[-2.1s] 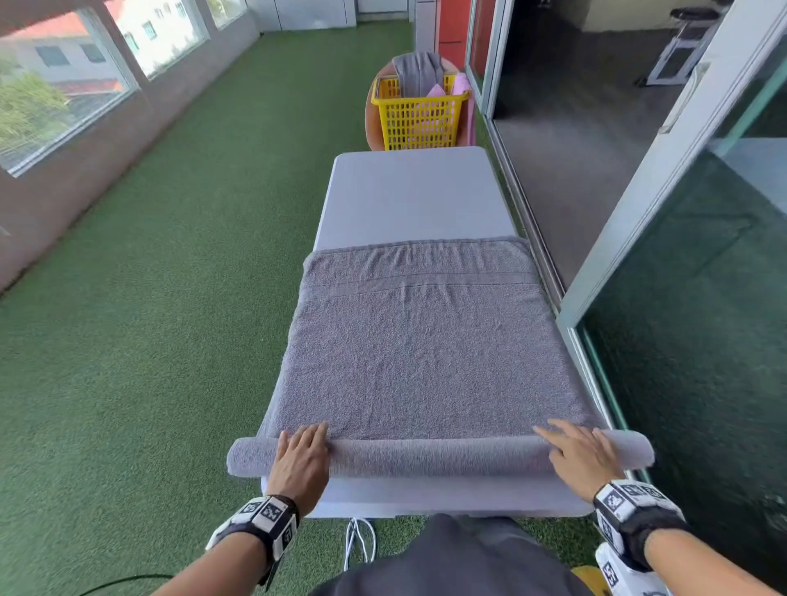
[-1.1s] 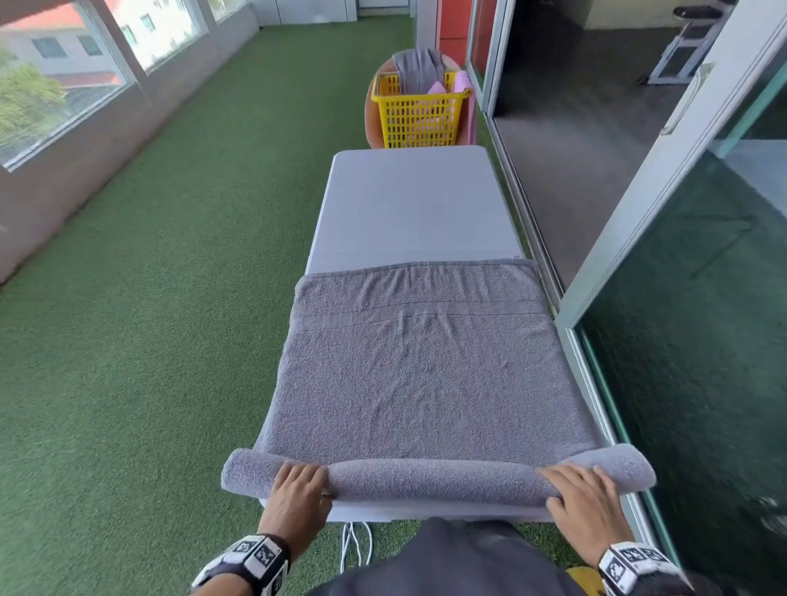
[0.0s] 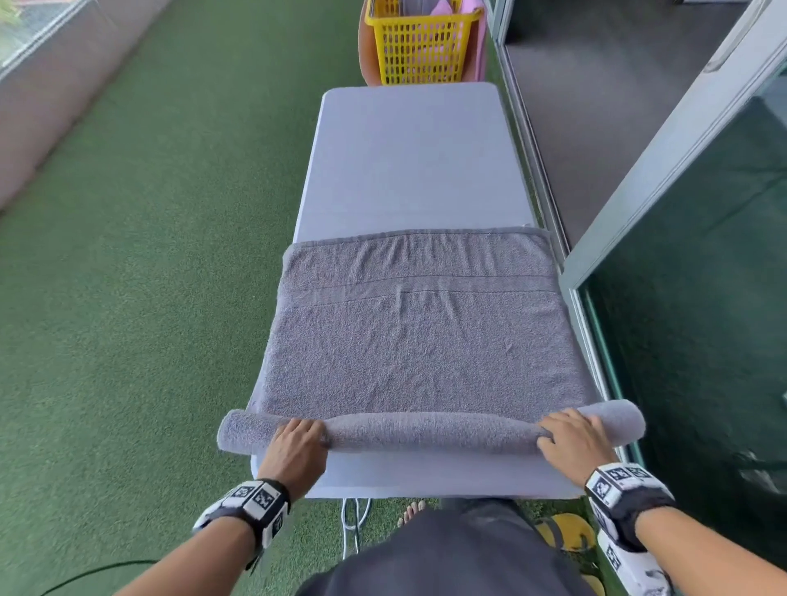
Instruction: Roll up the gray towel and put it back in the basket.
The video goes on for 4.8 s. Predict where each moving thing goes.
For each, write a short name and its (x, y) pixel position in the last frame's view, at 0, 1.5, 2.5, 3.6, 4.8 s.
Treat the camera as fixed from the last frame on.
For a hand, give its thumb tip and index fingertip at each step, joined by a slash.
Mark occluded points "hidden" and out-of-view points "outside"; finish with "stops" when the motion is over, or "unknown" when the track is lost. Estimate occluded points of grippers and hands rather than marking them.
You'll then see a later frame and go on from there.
gray towel: (424, 350) (429, 363) (428, 390) (430, 374) (434, 402)
left hand: (317, 443)/(321, 448) (317, 423)/(330, 411) (326, 494)/(332, 471) (321, 439)/(335, 424) (334, 407)/(330, 384)
right hand: (542, 436)/(536, 434) (548, 432)/(533, 411) (546, 488)/(539, 463) (541, 453)/(532, 417) (527, 401)/(524, 373)

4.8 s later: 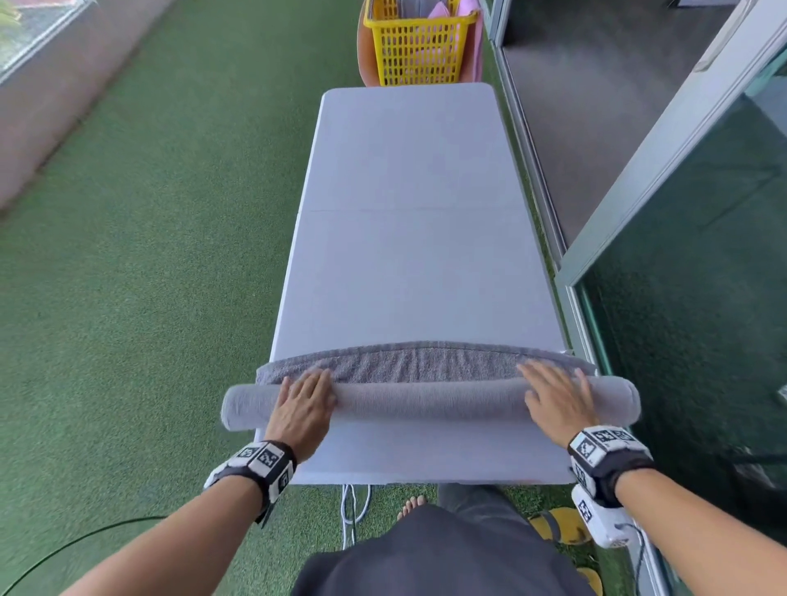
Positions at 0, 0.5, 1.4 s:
gray towel: (430, 391) (434, 371) (437, 379)
left hand: (333, 395)/(329, 374) (336, 366)/(326, 343) (438, 434)/(429, 430)
right hand: (521, 389)/(519, 363) (523, 363)/(524, 335) (422, 406)/(476, 377)

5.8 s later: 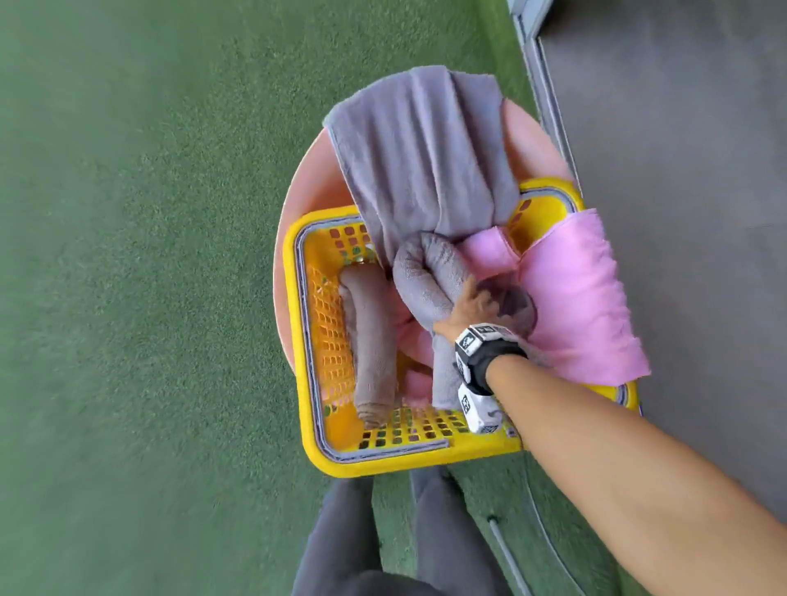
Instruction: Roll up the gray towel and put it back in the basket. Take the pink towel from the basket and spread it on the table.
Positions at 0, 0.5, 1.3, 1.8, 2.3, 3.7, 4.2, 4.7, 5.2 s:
gray towel: (440, 307) (437, 323) (479, 349) stops
pink towel: (578, 301) (578, 301) (568, 316) (592, 287) outside outside outside outside outside
right hand: (437, 326)/(476, 278) (429, 336)/(467, 317) (561, 230)/(550, 224) (592, 224)/(588, 194) unknown

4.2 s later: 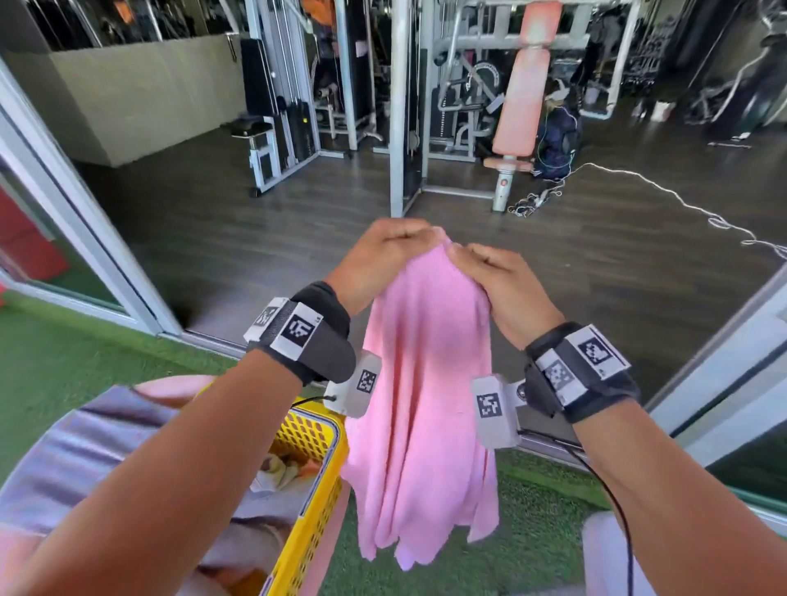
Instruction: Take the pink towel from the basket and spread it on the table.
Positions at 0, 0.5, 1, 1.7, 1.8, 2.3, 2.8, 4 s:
pink towel: (424, 399) (396, 398) (381, 398) (368, 371) (362, 371) (381, 371) (391, 364) (365, 383)
left hand: (442, 240)/(439, 261) (398, 244)/(413, 256) (366, 235)/(366, 248) (345, 212)/(355, 226) (353, 222)/(369, 231) (386, 254)/(398, 268) (361, 206)/(369, 221) (368, 227)/(363, 246)
right hand: (443, 245)/(455, 281) (415, 256)/(404, 273) (379, 286)/(395, 311) (377, 259)/(385, 287) (385, 247)/(386, 272) (381, 200)/(386, 239) (379, 245)/(399, 272) (383, 247)/(397, 270)

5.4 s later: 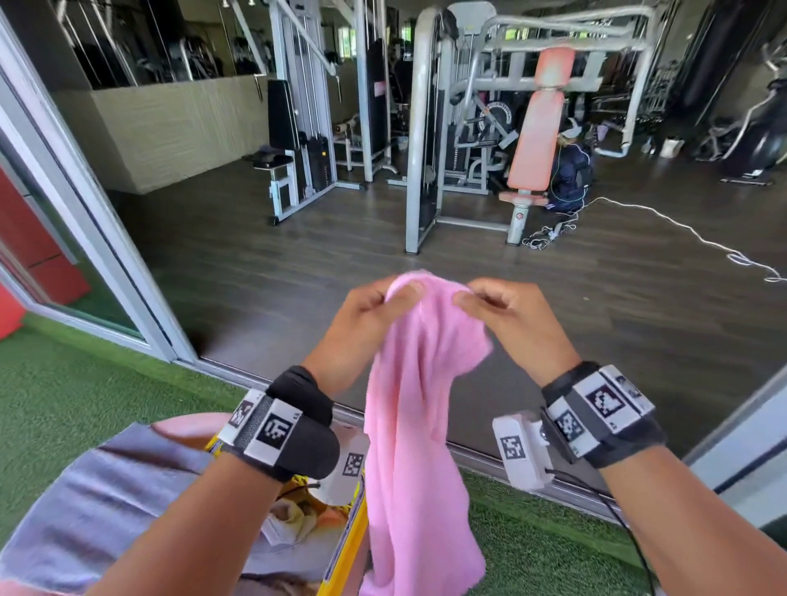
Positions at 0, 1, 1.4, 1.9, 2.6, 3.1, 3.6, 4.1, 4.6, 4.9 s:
pink towel: (414, 436) (422, 433) (420, 450) (403, 421) (407, 443) (403, 416) (451, 420) (497, 537) outside outside
left hand: (419, 289)/(422, 305) (405, 260)/(404, 291) (441, 298)/(436, 319) (375, 225)/(374, 248) (426, 273)/(420, 302) (353, 223)/(333, 261) (435, 271)/(423, 304) (489, 387)/(486, 396) outside outside
right hand: (456, 297)/(456, 308) (423, 290)/(420, 302) (432, 279)/(429, 267) (425, 331)/(448, 357) (428, 300)/(425, 299) (439, 337)/(435, 350) (478, 314)/(480, 327) (536, 419)/(556, 453) outside outside

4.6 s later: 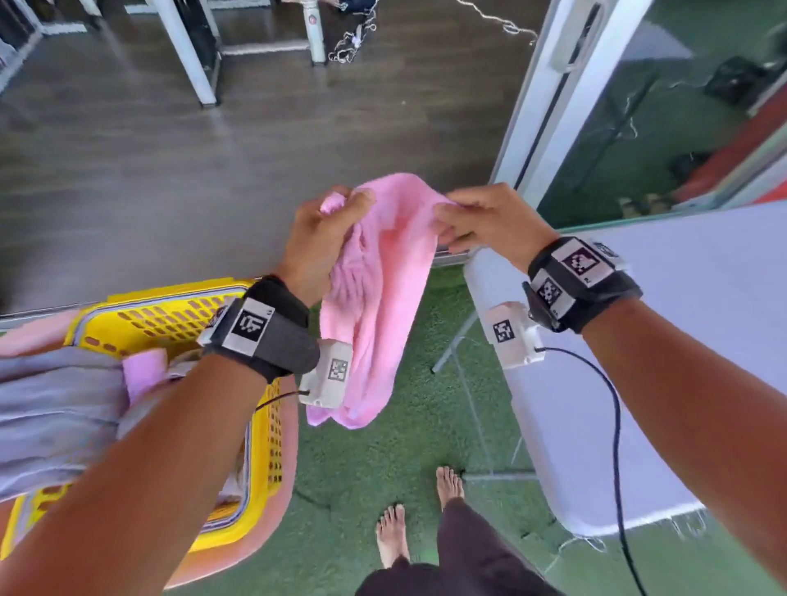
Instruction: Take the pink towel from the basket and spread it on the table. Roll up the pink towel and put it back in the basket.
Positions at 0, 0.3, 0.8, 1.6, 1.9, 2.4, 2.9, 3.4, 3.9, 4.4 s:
pink towel: (375, 295) (414, 315) (445, 337) (598, 360) (605, 353) (714, 322) outside outside outside outside
left hand: (373, 195)/(355, 217) (412, 231)/(398, 266) (369, 405)/(367, 430) (663, 453)/(619, 392) (684, 441)/(655, 379) outside outside outside outside outside
right hand: (438, 211)/(434, 221) (465, 225)/(471, 237) (477, 202)/(477, 207) (598, 320)/(584, 293) (624, 321)/(603, 291) (782, 279)/(752, 254) outside outside outside outside

